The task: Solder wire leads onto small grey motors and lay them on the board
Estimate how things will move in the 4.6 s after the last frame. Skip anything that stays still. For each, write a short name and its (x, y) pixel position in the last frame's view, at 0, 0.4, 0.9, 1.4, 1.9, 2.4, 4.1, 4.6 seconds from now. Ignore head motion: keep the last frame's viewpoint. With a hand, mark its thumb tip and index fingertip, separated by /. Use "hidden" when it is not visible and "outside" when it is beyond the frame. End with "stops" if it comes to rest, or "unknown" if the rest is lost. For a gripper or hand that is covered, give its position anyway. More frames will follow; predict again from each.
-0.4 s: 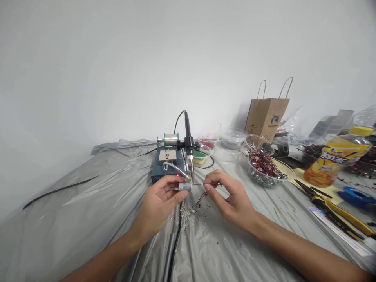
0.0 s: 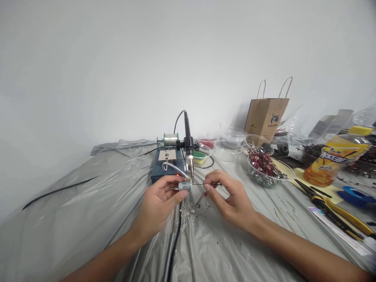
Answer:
small grey motor: (184, 186) (184, 187) (185, 187) (184, 187) (184, 187) (184, 188) (188, 210) (192, 210)
red and black wire harness with connectors: (201, 196) (201, 196) (202, 197) (202, 197) (202, 197) (202, 198) (205, 212) (206, 213)
left hand: (187, 189)/(182, 180) (187, 190)/(182, 180) (187, 190)/(183, 180) (187, 189)/(184, 180) (187, 190)/(183, 181) (188, 191)/(183, 182) (191, 199)/(188, 205) (192, 211)/(191, 205)
right hand: (207, 185)/(205, 187) (207, 186)/(206, 188) (208, 185)/(206, 189) (208, 186)/(207, 189) (207, 186)/(206, 190) (207, 187)/(206, 189) (209, 135)/(211, 137) (201, 127)/(205, 129)

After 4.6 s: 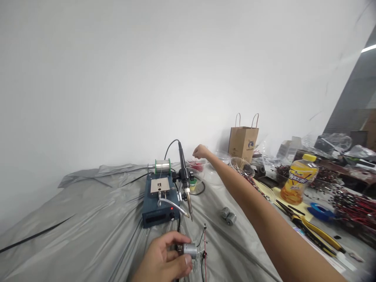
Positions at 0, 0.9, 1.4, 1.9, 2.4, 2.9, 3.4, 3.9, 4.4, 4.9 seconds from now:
small grey motor: (190, 251) outside (198, 267) (185, 234) (185, 228) (184, 225) stops
red and black wire harness with connectors: (205, 252) outside outside (208, 267) (202, 246) (203, 243) (199, 244) stops
short red wire lead: hidden (199, 182) (200, 181) (196, 198) (199, 214) (201, 218) (200, 219) stops
left hand: (191, 253)/(188, 243) outside (200, 268)/(195, 255) (183, 228)/(183, 222) (189, 229)/(183, 218) (187, 226)/(181, 216) stops
right hand: (191, 151)/(194, 153) (210, 183)/(205, 186) (206, 187)/(205, 184) (201, 198)/(201, 196) (203, 212)/(203, 215) (207, 219)/(205, 224) (205, 220)/(203, 223) stops

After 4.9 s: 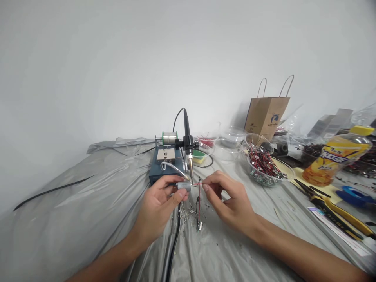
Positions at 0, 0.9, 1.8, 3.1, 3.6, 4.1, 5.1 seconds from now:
small grey motor: (184, 186) (184, 186) (184, 186) (184, 187) (184, 187) (184, 187) (187, 195)
short red wire lead: (199, 184) (199, 184) (198, 184) (198, 185) (198, 186) (198, 186) (206, 190)
left hand: (187, 187)/(183, 181) (188, 186)/(183, 181) (187, 186)/(183, 181) (186, 188)/(182, 181) (186, 188)/(182, 182) (186, 188)/(182, 182) (186, 197)/(184, 189)

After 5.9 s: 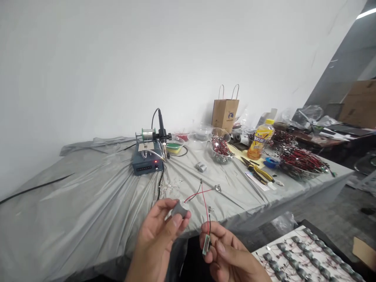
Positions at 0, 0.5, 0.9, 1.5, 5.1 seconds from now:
small grey motor: (179, 211) (222, 238) (243, 249) outside hidden
red and black wire harness with connectors: (206, 211) (237, 227) (257, 240) outside hidden
short red wire lead: (192, 197) (228, 215) (245, 226) hidden hidden
left hand: (181, 212)/(175, 204) (229, 246)/(215, 233) (250, 257)/(237, 246) outside unknown
right hand: (213, 243)/(203, 229) (237, 240)/(232, 232) (263, 258)/(254, 246) outside (205, 174)/(202, 172)

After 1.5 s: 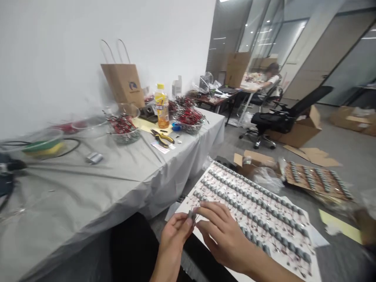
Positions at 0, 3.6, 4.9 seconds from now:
right hand: (206, 226)/(197, 224) (97, 162)/(97, 162) unknown

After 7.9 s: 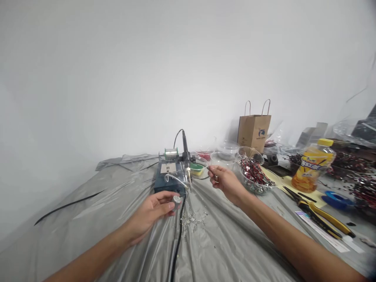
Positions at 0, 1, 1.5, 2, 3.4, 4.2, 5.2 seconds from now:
small grey motor: (175, 201) (184, 196) (184, 195) (184, 197) (183, 194) stops
short red wire lead: (203, 164) (196, 190) stops
left hand: (176, 202)/(178, 196) (183, 197)/(181, 191) (181, 193)/(181, 189) (183, 197)/(182, 191) (183, 195)/(181, 189) stops
right hand: (209, 167)/(212, 171) (202, 190)/(202, 193) stops

